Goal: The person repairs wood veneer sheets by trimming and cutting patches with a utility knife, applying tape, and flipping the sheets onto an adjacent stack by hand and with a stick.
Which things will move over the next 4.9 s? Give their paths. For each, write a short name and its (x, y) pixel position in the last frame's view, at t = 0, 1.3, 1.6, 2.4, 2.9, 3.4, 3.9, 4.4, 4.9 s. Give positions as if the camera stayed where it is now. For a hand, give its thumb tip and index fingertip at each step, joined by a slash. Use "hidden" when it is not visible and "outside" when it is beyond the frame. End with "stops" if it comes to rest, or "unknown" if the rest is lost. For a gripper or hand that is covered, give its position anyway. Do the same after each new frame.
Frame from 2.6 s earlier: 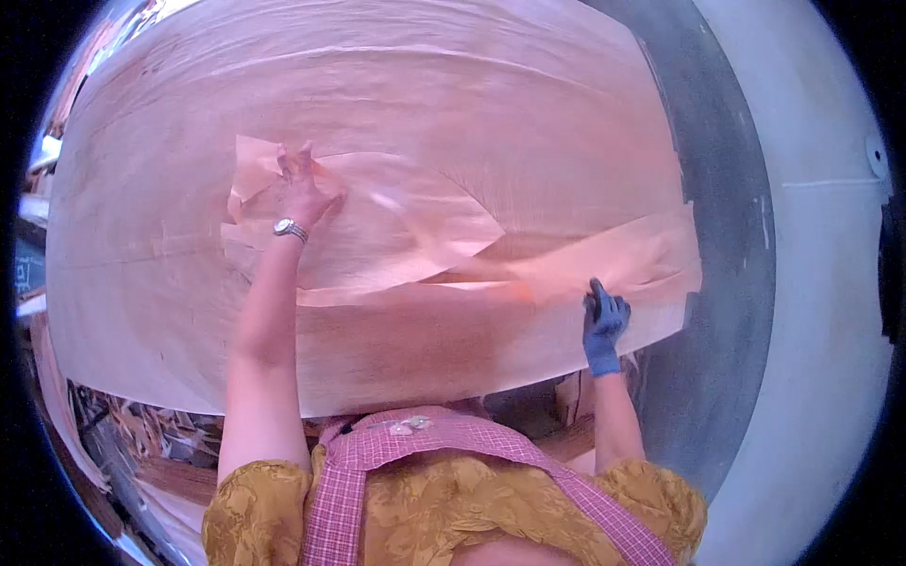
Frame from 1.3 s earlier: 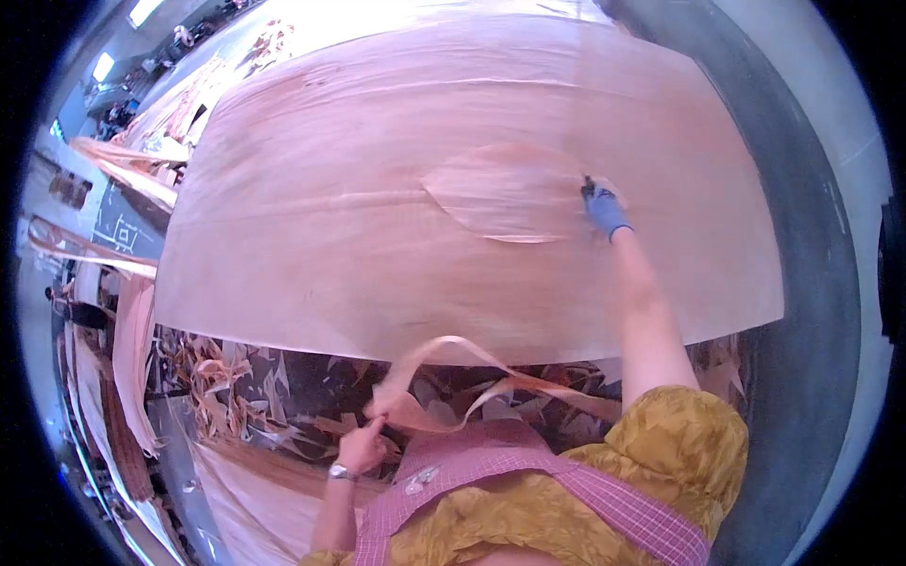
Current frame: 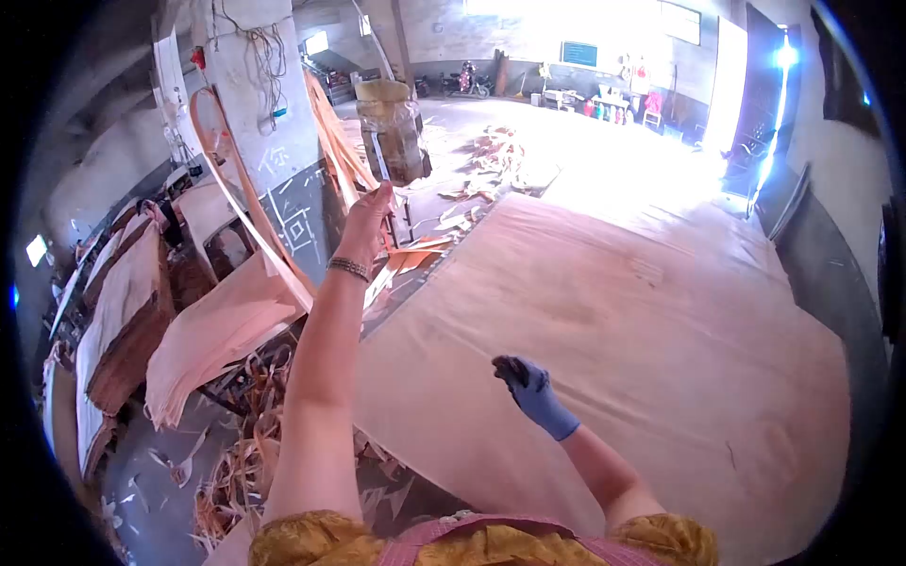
utility knife: (507, 368) (395, 327) (594, 509) (721, 487) (728, 480) (761, 522) (794, 489) (784, 492) (767, 424)
white tape strip: (381, 163) (389, 310) (507, 525) (709, 478) (723, 472) (757, 514) (786, 496) (772, 521) (766, 459)
left hand: (390, 191)/(396, 201) (385, 259)/(421, 262) (570, 447)/(569, 459) (721, 435)/(716, 431) (710, 461)/(720, 449) (747, 518)/(761, 503) (759, 514)/(771, 497) (779, 495)/(787, 484) (760, 454)/(768, 435)
right hand: (505, 372)/(501, 365) (389, 332)/(398, 324) (566, 493)/(597, 477) (715, 486)/(708, 487) (728, 487)/(727, 490) (757, 522)/(752, 525) (789, 492)/(786, 494) (782, 496)/(782, 499) (765, 431)/(764, 433)

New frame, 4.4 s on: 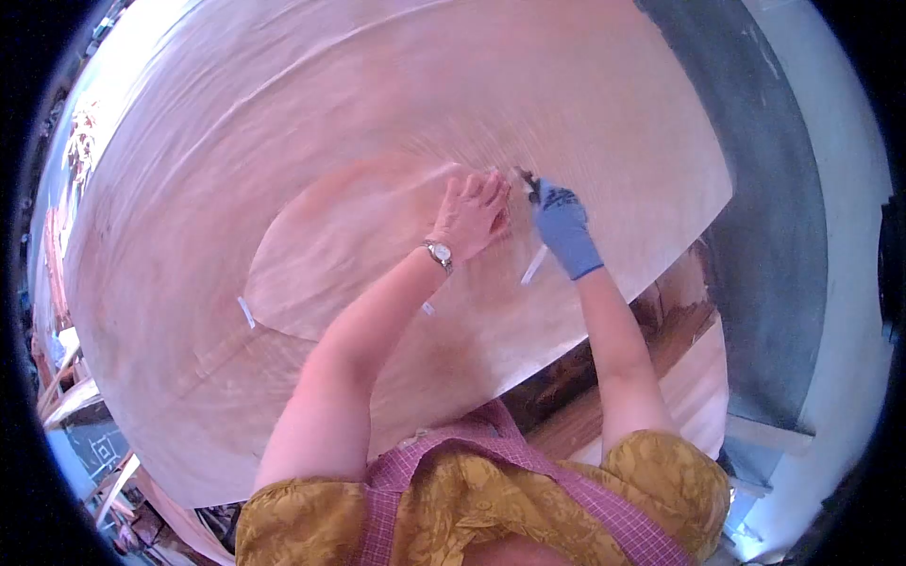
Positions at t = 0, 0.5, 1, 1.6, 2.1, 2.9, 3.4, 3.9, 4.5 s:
utility knife: (529, 183) (319, 153) (368, 161) (294, 496) (449, 549) outside (279, 550) (264, 555) (216, 547)
white tape strip: (535, 262) (378, 199) (374, 207) (273, 498) (207, 500) (166, 495) hidden hidden hidden
long bamboo stick: hidden hidden hidden hidden outside outside (357, 558) outside (229, 555)
left hand: (499, 218)/(504, 185) (343, 217)/(315, 188) (351, 199)/(338, 170) (355, 314)/(328, 276) (257, 473)/(241, 457) (224, 487)/(211, 473) (185, 497)/(174, 487) (184, 506)/(180, 500) (148, 490)/(146, 487)
right hand: (528, 193)/(538, 194) (318, 173)/(334, 164) (360, 181)/(368, 183) (286, 507)/(301, 489) (442, 551)/(448, 547) outside (280, 551)/(280, 548) (270, 557)/(268, 554) (213, 547)/(216, 545)

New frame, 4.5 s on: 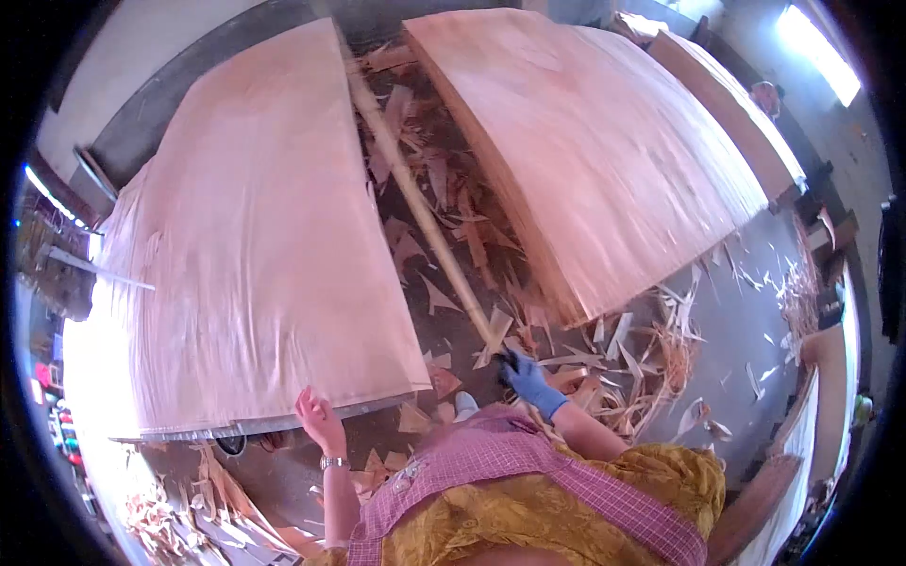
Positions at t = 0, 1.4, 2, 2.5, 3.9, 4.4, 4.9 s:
utility knife: (505, 359) (328, 447) (319, 471) (325, 458) (620, 374) (675, 285) (712, 248)
white tape strip: hidden hidden (242, 479) (225, 489) (544, 349) (620, 294) (602, 320)
long bamboo stick: (418, 205) (241, 373) (181, 439) (194, 399) hidden hidden hidden
large veneer sheet with dark streak: (573, 163) (573, 163) (573, 163) (573, 163) (614, 216) (633, 200) (655, 178)
left hand: (324, 400)/(312, 387) (229, 361)/(210, 343) (231, 395)/(214, 394) (243, 374)/(223, 356) (582, 278)/(571, 281) (606, 220)/(606, 222) (581, 266)/(581, 272)
right hand: (503, 364)/(501, 359) (321, 455)/(325, 444) (314, 480)/(322, 467) (321, 466)/(328, 456) (619, 371)/(613, 373) (681, 274)/(666, 279) (711, 240)/(703, 240)

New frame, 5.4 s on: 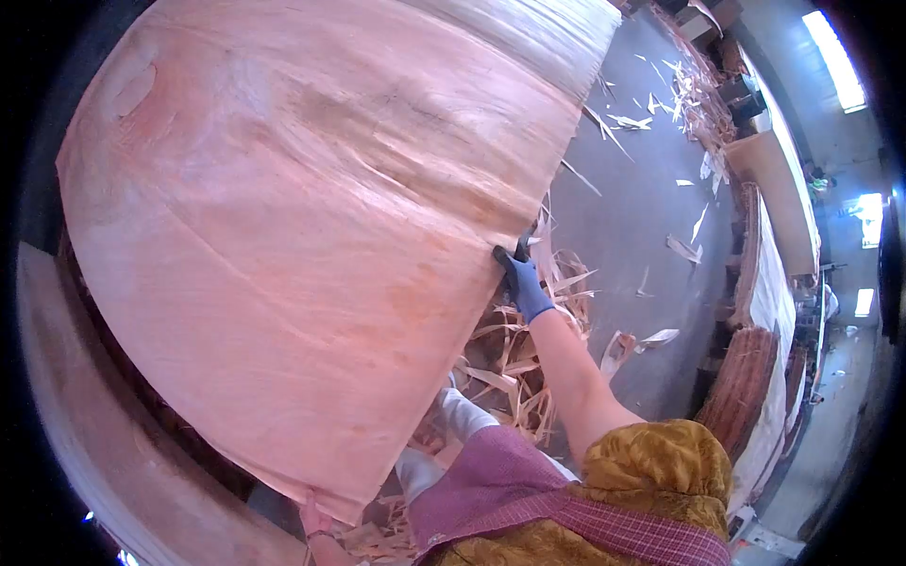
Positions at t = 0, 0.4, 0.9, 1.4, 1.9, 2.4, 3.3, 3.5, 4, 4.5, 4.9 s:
utility knife: (524, 248) (554, 220) (577, 161) (580, 125) (564, 131) (527, 325) (315, 483) (275, 478) (203, 439) (211, 432) (223, 431)
white tape strip: hidden hidden hidden hidden hidden (443, 558) (383, 563) (324, 544) (275, 545) stops
large veneer sheet with dark streak: (297, 226) (308, 222) (374, 133) (408, 104) (372, 119) (227, 335) (288, 198) stops
left hand: (309, 490)/(308, 483) (308, 487)/(315, 480) (322, 462)/(304, 463) (345, 391)/(314, 409) (355, 400)/(330, 408) (359, 447)/(330, 449) (291, 490)/(286, 490) (231, 458)/(230, 457) (208, 443)/(211, 444) stops
right hand: (500, 246)/(500, 246) (538, 207)/(526, 217) (559, 153)/(555, 162) (564, 120)/(563, 128) (562, 121)/(560, 127) (523, 331)/(518, 324) (322, 493)/(319, 483) (282, 487)/(285, 482) (208, 449)/(213, 442) (215, 442)/(221, 435) (229, 441)/(230, 433)

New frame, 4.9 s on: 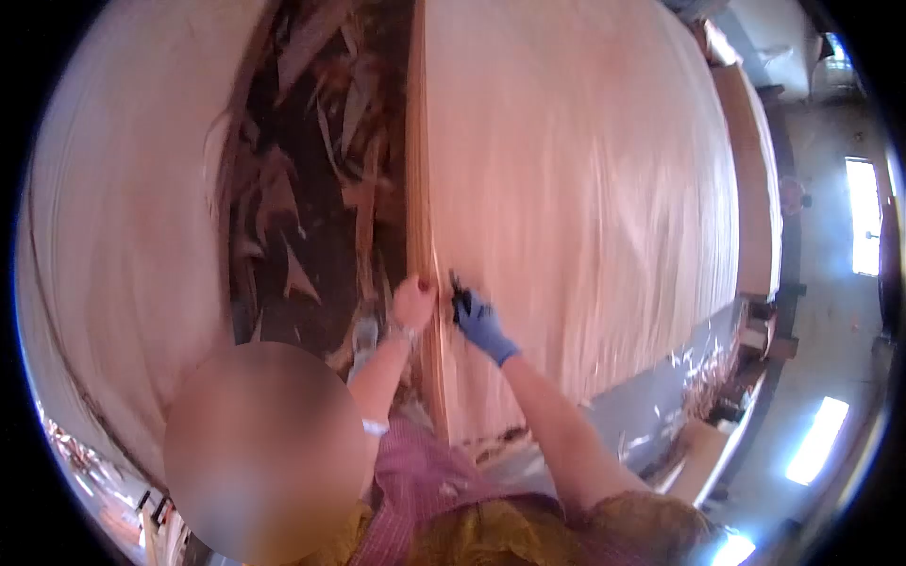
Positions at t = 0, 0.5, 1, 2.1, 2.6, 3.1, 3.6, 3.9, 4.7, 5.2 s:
utility knife: (457, 290) (447, 298) (445, 326) (450, 439) (449, 335) (377, 458) (199, 484) (211, 487) (592, 280) (633, 328)
white tape strip: (374, 426) (353, 428) (352, 421) (355, 400) (325, 451) outside outside hidden hidden hidden
long bamboo stick: (40, 318) (40, 318) (40, 318) (40, 318) (40, 318) (40, 318) (74, 330) (65, 292) (590, 74) (679, 204)
left hand: (433, 284)/(424, 286) (433, 286)/(427, 287) (432, 283)/(424, 284) (408, 290)/(402, 287) (354, 359)/(347, 355) (238, 513)/(225, 515) (187, 509)/(199, 505) (251, 535)/(263, 536) (416, 492)/(403, 484) (413, 499)/(400, 489)
right hand: (456, 304)/(461, 300) (449, 308)/(458, 312) (446, 336)/(456, 338) (447, 441)/(451, 438) (444, 353)/(446, 350) (371, 467)/(377, 455) (206, 500)/(202, 490) (210, 497)/(211, 490) (593, 282)/(587, 280) (632, 327)/(626, 330)

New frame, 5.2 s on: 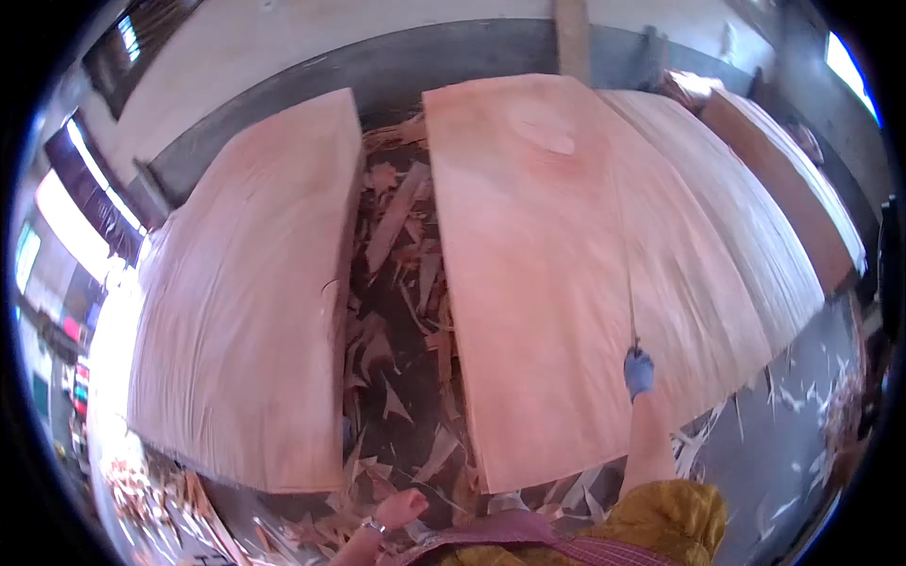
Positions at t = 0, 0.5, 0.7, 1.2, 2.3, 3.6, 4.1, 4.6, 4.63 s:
utility knife: (636, 350) (388, 477) (293, 485) (223, 504) (191, 508) (199, 484) (208, 469) (365, 543) (387, 541)
white tape strip: hidden hidden hidden (180, 544) (151, 480) (134, 467) (163, 491) (213, 521) (219, 522)
long bamboo stick: (623, 233) (334, 298) (251, 362) (168, 481) (142, 440) (221, 472) (236, 411) hidden hidden
large veneer sheet with oval patch: (248, 290) (248, 290) (248, 290) (248, 290) (166, 368) (173, 366) (184, 366) (273, 395) (286, 395)
left hand: (426, 505)/(419, 500) (307, 547)/(308, 541) (247, 536)/(249, 531) (167, 455)/(160, 449) (154, 429)/(150, 424) (143, 422)/(141, 424) (155, 428)/(156, 430) (245, 465)/(248, 467) (254, 464)/(258, 466)
right hand: (630, 347)/(632, 356) (382, 473)/(381, 472) (287, 485)/(288, 485) (217, 508)/(225, 507) (186, 510)/(190, 504) (193, 486)/(203, 481) (199, 463)/(207, 461) (345, 540)/(354, 540) (368, 538)/(376, 536)

